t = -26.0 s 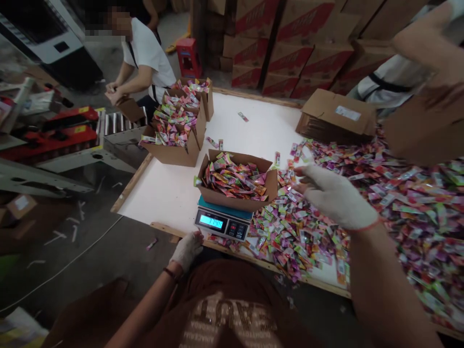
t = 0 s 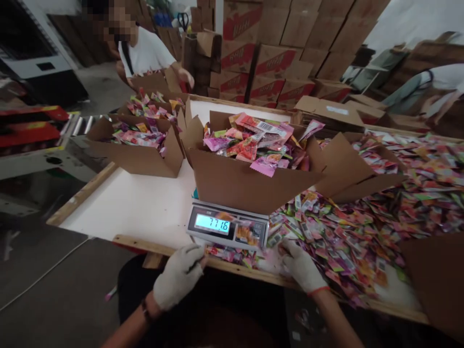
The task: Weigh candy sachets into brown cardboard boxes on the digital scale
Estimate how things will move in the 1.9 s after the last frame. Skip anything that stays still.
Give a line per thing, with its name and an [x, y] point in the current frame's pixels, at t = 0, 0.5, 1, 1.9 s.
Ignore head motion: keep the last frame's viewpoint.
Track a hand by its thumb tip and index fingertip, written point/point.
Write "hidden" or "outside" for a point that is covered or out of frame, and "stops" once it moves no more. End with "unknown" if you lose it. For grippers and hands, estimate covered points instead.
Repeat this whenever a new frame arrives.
orange and pink candy sachet: [246, 233] [226, 246] [279, 172] [333, 140]
left hand: [200, 253]/[201, 262] [219, 259]/[223, 252] [231, 203]/[259, 193] [160, 161]/[161, 147]
right hand: [281, 251]/[278, 248] [236, 260]/[226, 245] unknown

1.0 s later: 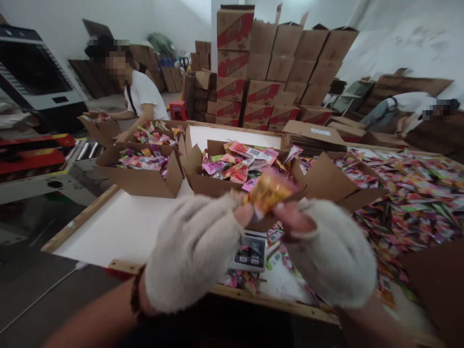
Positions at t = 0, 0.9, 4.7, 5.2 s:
brown cardboard box of candy sachets: [339, 182] [339, 182] [330, 184] hidden
orange and pink candy sachet: [268, 191] [312, 163] hidden hidden
left hand: [228, 220]/[250, 211] [169, 187]/[170, 176] unknown

